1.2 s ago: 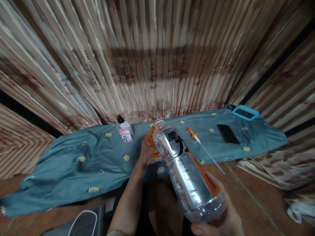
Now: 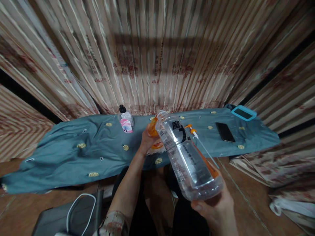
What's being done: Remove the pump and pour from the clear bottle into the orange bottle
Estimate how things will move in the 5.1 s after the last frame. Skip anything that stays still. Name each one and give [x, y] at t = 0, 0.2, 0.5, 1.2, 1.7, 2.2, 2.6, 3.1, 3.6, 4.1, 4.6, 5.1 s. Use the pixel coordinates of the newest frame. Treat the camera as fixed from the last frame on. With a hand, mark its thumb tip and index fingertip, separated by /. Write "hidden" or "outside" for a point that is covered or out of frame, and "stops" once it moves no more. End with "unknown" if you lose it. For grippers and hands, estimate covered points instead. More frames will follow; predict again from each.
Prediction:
left hand: [163, 134]/[156, 129] [163, 134]/[156, 129] [163, 134]/[155, 131] [163, 134]/[156, 129] [163, 134]/[156, 128] [163, 134]/[156, 128] [163, 134]/[156, 128] [163, 133]/[157, 127] [162, 132]/[156, 124] stops

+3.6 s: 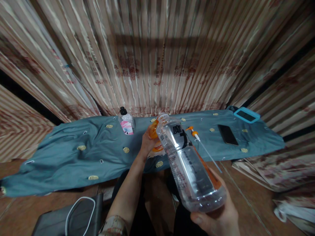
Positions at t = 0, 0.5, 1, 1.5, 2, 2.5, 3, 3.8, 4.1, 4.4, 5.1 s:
right hand: [191, 211]/[203, 170] [190, 209]/[202, 169] [187, 208]/[203, 169] [188, 209]/[203, 170] [187, 208]/[202, 170] [187, 207]/[202, 170] [187, 207]/[201, 169] [186, 208]/[201, 171] [187, 208]/[202, 170] [186, 208]/[202, 170] [184, 206]/[200, 170]

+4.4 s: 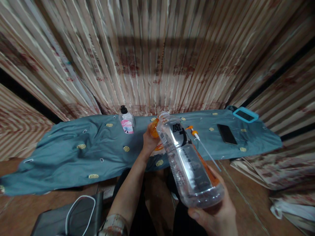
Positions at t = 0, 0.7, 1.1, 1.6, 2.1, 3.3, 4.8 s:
right hand: [188, 205]/[203, 168] [185, 203]/[201, 168] [184, 203]/[200, 168] [185, 203]/[201, 169] [185, 202]/[201, 168] [184, 203]/[201, 169] [184, 200]/[201, 169]

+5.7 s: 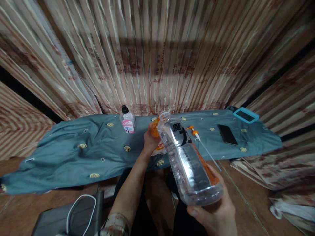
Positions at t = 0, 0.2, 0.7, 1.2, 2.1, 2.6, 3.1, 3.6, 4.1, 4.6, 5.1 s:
right hand: [185, 200]/[202, 166] [186, 201]/[201, 166] [185, 200]/[202, 166] [185, 204]/[203, 168] [186, 203]/[202, 167] [185, 202]/[201, 167] [184, 203]/[201, 168] [188, 207]/[201, 166] [189, 203]/[200, 165] [189, 207]/[193, 174] [191, 205]/[193, 169]

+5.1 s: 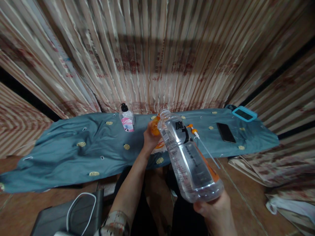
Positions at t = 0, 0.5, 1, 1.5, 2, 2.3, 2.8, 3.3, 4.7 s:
right hand: [190, 202]/[193, 166] [194, 200]/[198, 163] [196, 201]/[202, 162] [192, 196]/[198, 162] [191, 194]/[198, 160] [193, 190]/[198, 160] [189, 196]/[196, 160] [192, 193]/[197, 158] [192, 188]/[198, 156]

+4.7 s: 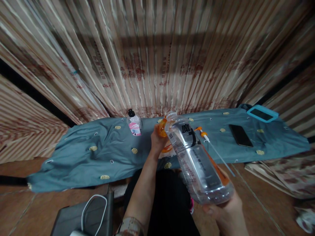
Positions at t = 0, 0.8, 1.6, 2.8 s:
right hand: [203, 200]/[209, 163] [191, 210]/[203, 168] [198, 204]/[209, 166] [195, 205]/[208, 167]

